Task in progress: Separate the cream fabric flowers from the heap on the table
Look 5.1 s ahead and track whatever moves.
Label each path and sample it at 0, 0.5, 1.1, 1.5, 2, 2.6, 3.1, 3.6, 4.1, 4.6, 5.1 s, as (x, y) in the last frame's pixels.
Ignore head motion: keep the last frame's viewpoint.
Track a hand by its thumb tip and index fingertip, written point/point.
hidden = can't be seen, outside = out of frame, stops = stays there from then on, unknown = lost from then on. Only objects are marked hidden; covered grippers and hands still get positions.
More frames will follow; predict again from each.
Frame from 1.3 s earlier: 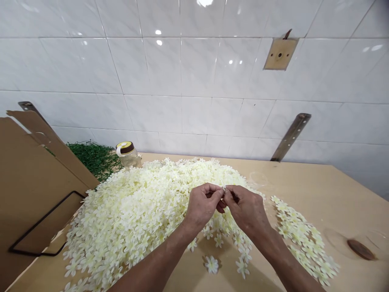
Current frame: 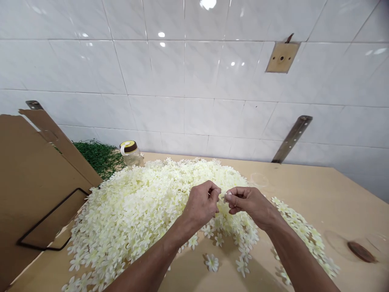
cream fabric flower: (227, 196) (226, 195) (233, 194) (229, 195) (224, 192) (229, 194) (227, 193) (230, 195) (230, 194) (241, 188) (225, 190)
left hand: (220, 191)/(220, 199) (221, 187)/(219, 195) (226, 187)/(225, 196) (228, 190)/(225, 198) (226, 186)/(224, 197) (230, 189)/(229, 195) (229, 188)/(227, 194) (230, 191)/(229, 198) (230, 192)/(229, 197) (221, 183)/(220, 187) (222, 185)/(221, 190)
right hand: (225, 196)/(227, 204) (229, 192)/(230, 203) (233, 187)/(235, 204) (231, 189)/(232, 203) (229, 194)/(226, 196) (234, 192)/(230, 194) (234, 194)/(228, 193) (235, 194)/(233, 199) (236, 193)/(235, 197) (244, 183)/(244, 194) (235, 193)/(235, 195)

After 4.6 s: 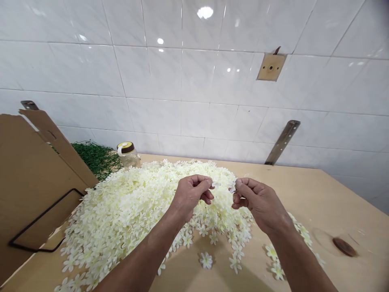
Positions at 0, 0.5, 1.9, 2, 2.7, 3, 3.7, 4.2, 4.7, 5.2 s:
cream fabric flower: (233, 187) (219, 188) (225, 192) (225, 193) (225, 193) (225, 193) (226, 192) (227, 188) (223, 186) (223, 185)
left hand: (214, 182)/(213, 186) (215, 184)/(215, 189) (225, 191)/(224, 196) (226, 191)/(225, 197) (225, 192)/(227, 199) (226, 194)/(229, 200) (228, 192)/(229, 200) (216, 184)/(217, 190) (218, 182)/(217, 187) (221, 187)/(220, 191)
right hand: (236, 181)/(235, 192) (227, 192)/(228, 193) (233, 193)/(231, 199) (233, 193)/(231, 199) (233, 193)/(231, 200) (232, 193)/(231, 201) (235, 194)/(231, 198) (235, 191)/(233, 196) (235, 189)/(232, 192) (227, 190)/(227, 186)

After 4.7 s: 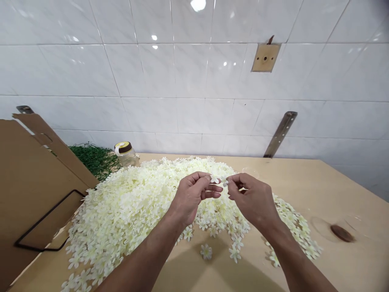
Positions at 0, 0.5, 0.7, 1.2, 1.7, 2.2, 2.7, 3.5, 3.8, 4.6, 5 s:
cream fabric flower: (219, 179) (219, 179) (218, 180) (226, 182) (215, 182) (220, 185) (227, 186) (222, 184) (221, 187) (223, 189) (224, 185)
left hand: (213, 176)/(213, 181) (216, 181)/(216, 185) (217, 182)/(216, 185) (205, 173)/(206, 177) (210, 175)/(211, 180) (218, 184)/(218, 190) (215, 180)/(216, 186) (219, 182)/(220, 188) (218, 184)/(218, 189) (210, 179)/(210, 183) (209, 178)/(209, 182)
right hand: (231, 182)/(228, 186) (224, 183)/(224, 179) (223, 184)/(221, 184) (229, 182)/(229, 191) (222, 184)/(221, 187) (224, 184)/(223, 190) (228, 179)/(229, 191) (227, 180)/(227, 191) (221, 187)/(222, 195) (221, 188)/(225, 199) (222, 187)/(221, 189)

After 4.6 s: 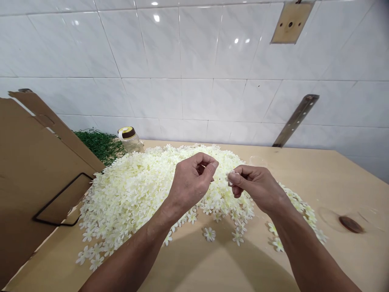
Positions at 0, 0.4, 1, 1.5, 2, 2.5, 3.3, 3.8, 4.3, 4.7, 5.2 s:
cream fabric flower: (231, 175) (232, 172) (228, 180) (230, 179) (230, 173) (236, 167) (235, 182) (235, 182) (235, 187) (231, 183) (225, 184)
left hand: (217, 164)/(217, 169) (216, 163)/(216, 168) (214, 162)/(214, 166) (214, 163)/(215, 168) (226, 172)/(226, 175) (220, 169)/(219, 175) (229, 170)/(227, 181) (230, 168)/(227, 179) (233, 171)/(233, 178) (222, 164)/(218, 172) (214, 158)/(211, 166)
right hand: (228, 175)/(232, 186) (230, 174)/(228, 175) (229, 175)/(230, 185) (230, 169)/(233, 187) (236, 166)/(237, 186) (238, 165)/(235, 173) (233, 169)/(240, 192) (233, 170)/(239, 190) (231, 172)/(236, 194) (229, 172)/(237, 193) (226, 181)/(228, 191)

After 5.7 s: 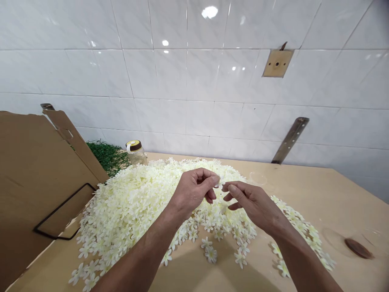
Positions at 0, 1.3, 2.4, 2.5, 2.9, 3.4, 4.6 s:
cream fabric flower: (221, 186) (242, 193) (255, 176) hidden hidden hidden (294, 182)
left hand: (221, 178)/(219, 184) (219, 178)/(217, 186) (221, 184)/(218, 192) (221, 184)/(218, 193) (223, 187)/(219, 193) (261, 231)/(262, 240) (308, 235)/(293, 233)
right hand: (230, 187)/(222, 193) (242, 180)/(243, 198) (254, 179)/(262, 185) (251, 187)/(259, 188) (251, 189)/(252, 186) (250, 186)/(252, 184) (294, 178)/(291, 191)

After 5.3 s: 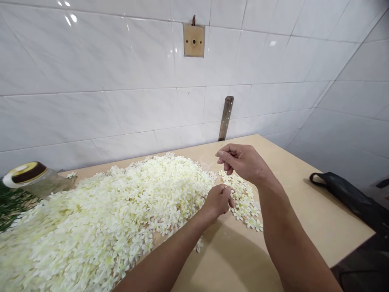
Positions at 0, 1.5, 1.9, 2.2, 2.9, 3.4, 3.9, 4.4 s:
cream fabric flower: hidden (196, 189) (207, 179) (207, 182) (215, 179) (209, 187) (201, 197) (193, 204)
cream fabric flower: (230, 193) (190, 211) (177, 225) (182, 225) (217, 241) (212, 240) (199, 238) (188, 227)
left hand: (231, 188)/(235, 196) (189, 203)/(194, 209) (185, 225)/(186, 211) (192, 224)/(193, 218) (223, 232)/(219, 232) (216, 227)/(216, 247) (207, 241)/(211, 232) (185, 218)/(188, 237)
right hand: (219, 154)/(221, 162) (198, 186)/(192, 186) (202, 181)/(200, 178) (202, 185)/(201, 187) (218, 178)/(213, 175) (209, 187)/(210, 189) (200, 200)/(195, 196) (194, 199)/(190, 205)

